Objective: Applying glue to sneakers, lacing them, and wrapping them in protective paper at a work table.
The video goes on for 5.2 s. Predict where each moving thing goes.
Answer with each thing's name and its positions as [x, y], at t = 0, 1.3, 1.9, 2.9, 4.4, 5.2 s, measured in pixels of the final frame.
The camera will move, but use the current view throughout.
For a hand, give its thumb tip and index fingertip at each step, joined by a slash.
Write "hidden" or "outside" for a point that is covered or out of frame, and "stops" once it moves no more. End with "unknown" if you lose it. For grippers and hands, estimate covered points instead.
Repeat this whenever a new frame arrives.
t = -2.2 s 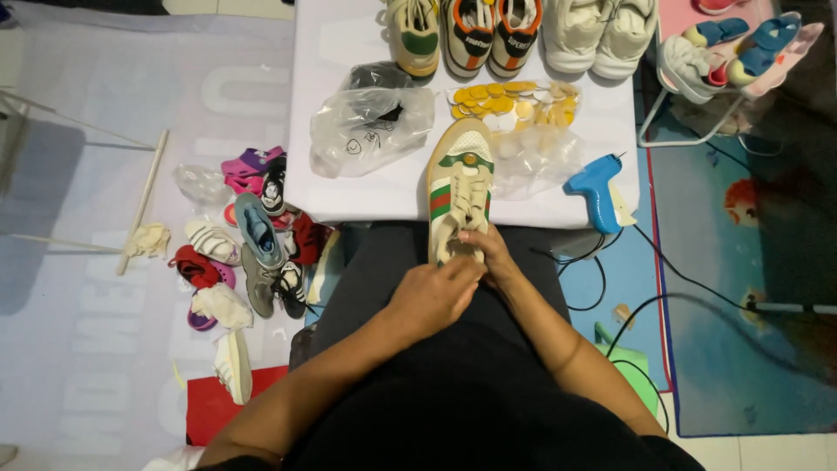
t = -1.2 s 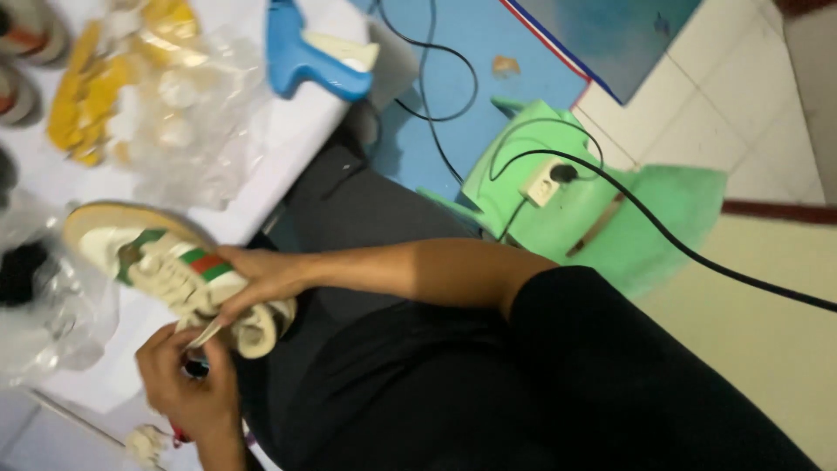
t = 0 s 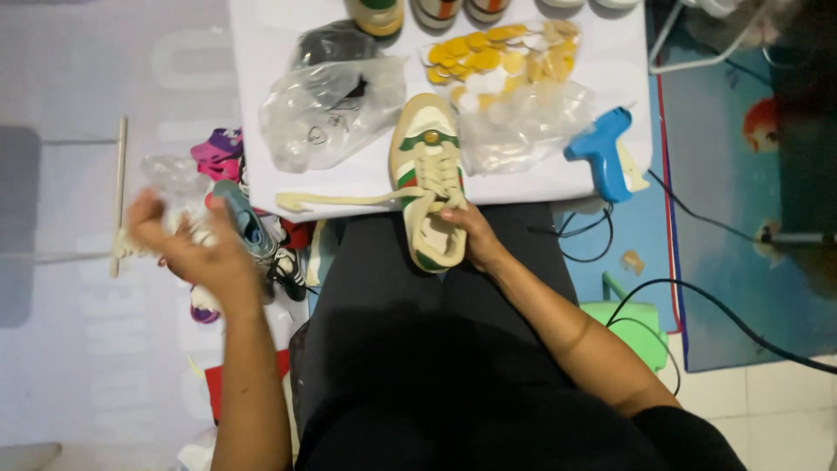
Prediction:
left hand: [225, 208]/[169, 195] [433, 209]/[437, 186] [431, 209]/[442, 186] [432, 213]/[442, 195] [449, 203]/[428, 170] [401, 167]/[409, 172]
right hand: [439, 213]/[426, 194] [459, 207]/[454, 196] [621, 189]/[570, 178] [495, 243]/[500, 212] [460, 212]/[484, 176] [457, 209]/[482, 175]

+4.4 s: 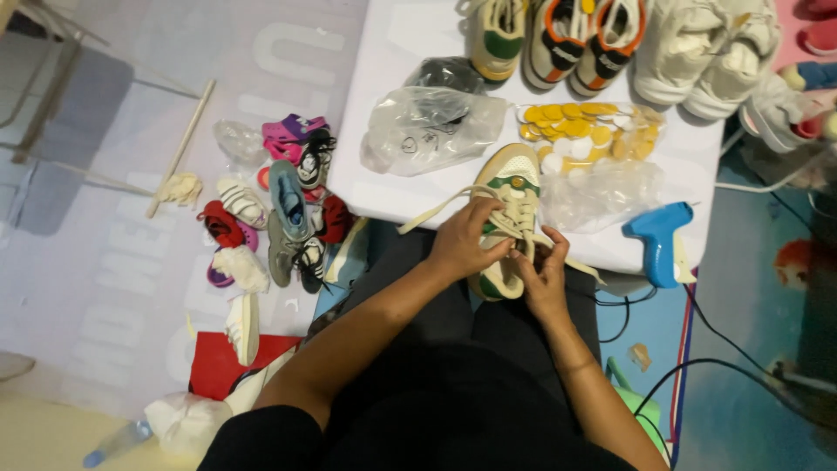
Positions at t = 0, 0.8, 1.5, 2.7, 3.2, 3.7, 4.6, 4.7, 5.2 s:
left hand: [511, 241]/[503, 207] [478, 197]/[482, 204] [460, 194]/[462, 190] [495, 245]/[482, 207] [493, 246]/[486, 209] [492, 243]/[488, 209] [491, 248]/[491, 215] stops
right hand: [515, 254]/[545, 228] [515, 250]/[545, 227] [514, 249]/[544, 226] [505, 237]/[510, 229] [538, 237]/[537, 223] [562, 224]/[531, 219] [498, 251]/[509, 234] stops

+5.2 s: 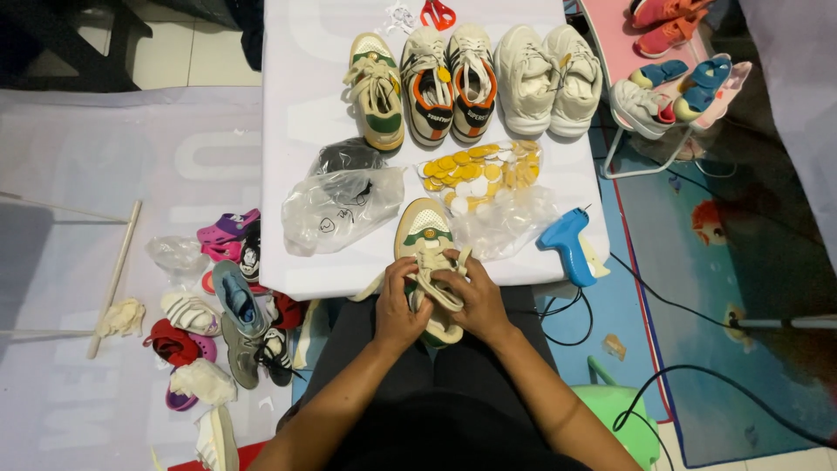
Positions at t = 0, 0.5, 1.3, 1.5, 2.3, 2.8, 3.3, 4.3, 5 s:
right hand: [431, 293]/[432, 277] [439, 285]/[437, 281] [444, 286]/[445, 281] [445, 286]/[445, 282] [445, 287]/[446, 278] [444, 287]/[445, 279] [451, 284]/[446, 277] [450, 283]/[445, 278] [443, 287]/[433, 274]

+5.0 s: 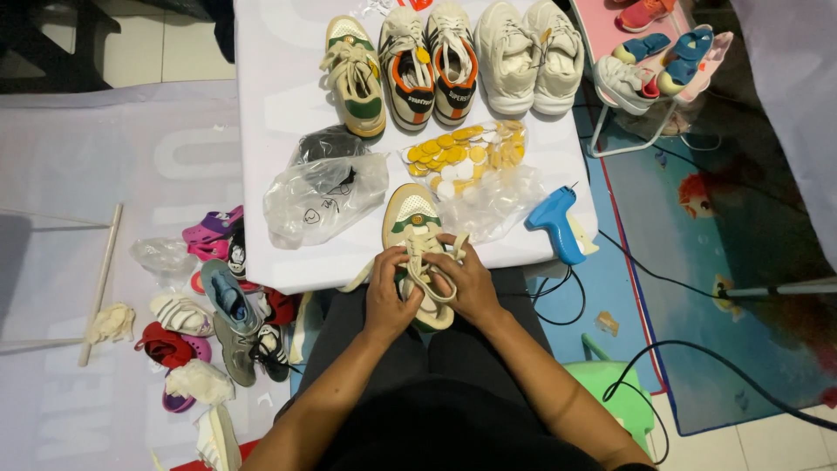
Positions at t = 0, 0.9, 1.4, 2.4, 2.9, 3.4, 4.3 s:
left hand: [415, 280]/[407, 257] [415, 281]/[406, 259] [413, 280]/[405, 259] [414, 281]/[404, 260] [415, 280]/[406, 261] [413, 280]/[406, 261] [395, 268]/[392, 271]
right hand: [434, 271]/[423, 257] [448, 262]/[449, 260] [446, 261]/[447, 257] [446, 260]/[447, 256] [445, 260]/[448, 256] [453, 256]/[455, 253] [434, 284]/[459, 275]

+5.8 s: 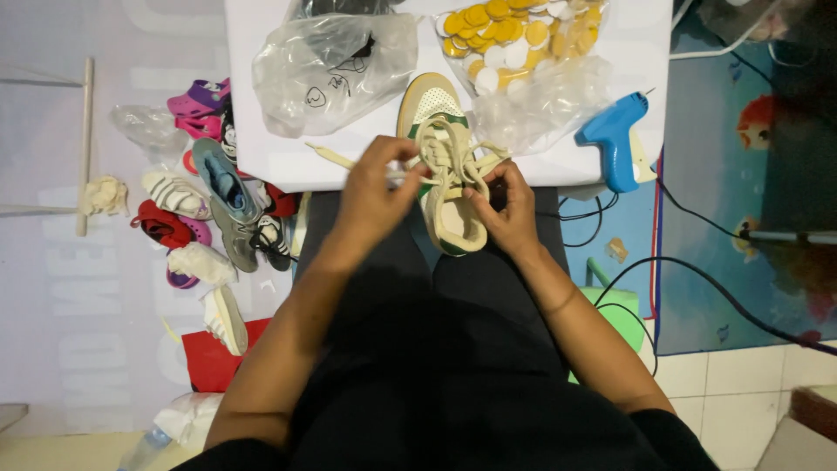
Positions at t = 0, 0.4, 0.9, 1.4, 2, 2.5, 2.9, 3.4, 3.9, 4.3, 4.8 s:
left hand: [419, 165]/[417, 157] [466, 179]/[460, 174] [428, 163]/[407, 145] [427, 186]/[418, 176] [397, 175]/[391, 184] [447, 209]/[444, 178] [440, 210]/[447, 178] [452, 193]/[438, 174] [439, 188]/[432, 171] [440, 189]/[423, 146] [442, 189]/[443, 160]
right hand: [467, 189]/[487, 181] [465, 190]/[486, 180] [465, 189]/[486, 170] [465, 189]/[487, 162] [469, 187]/[492, 157] [465, 191]/[491, 151] [478, 180]/[484, 152] [495, 166]/[487, 163] [565, 160]/[548, 148] [498, 169]/[494, 159] [504, 169]/[495, 159]

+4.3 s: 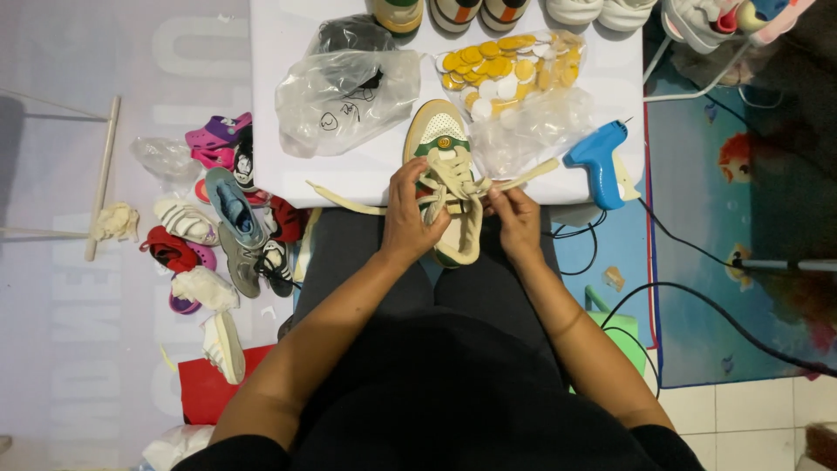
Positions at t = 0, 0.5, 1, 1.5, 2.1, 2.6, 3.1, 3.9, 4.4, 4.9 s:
left hand: [441, 204]/[426, 164] [443, 205]/[444, 176] [442, 203]/[443, 176] [443, 203]/[442, 178] [443, 203]/[443, 179] [445, 201]/[450, 196] [437, 190]/[439, 188] [439, 193]/[448, 186] [438, 188]/[450, 186] [444, 204]/[431, 193]
right hand: [494, 189]/[490, 180] [500, 189]/[492, 181] [497, 189]/[493, 187] [480, 195]/[479, 187] [476, 198]/[476, 185] [448, 223]/[470, 178] [457, 209]/[470, 174] [456, 210]/[471, 175] [456, 210]/[473, 173] [463, 210]/[481, 168]

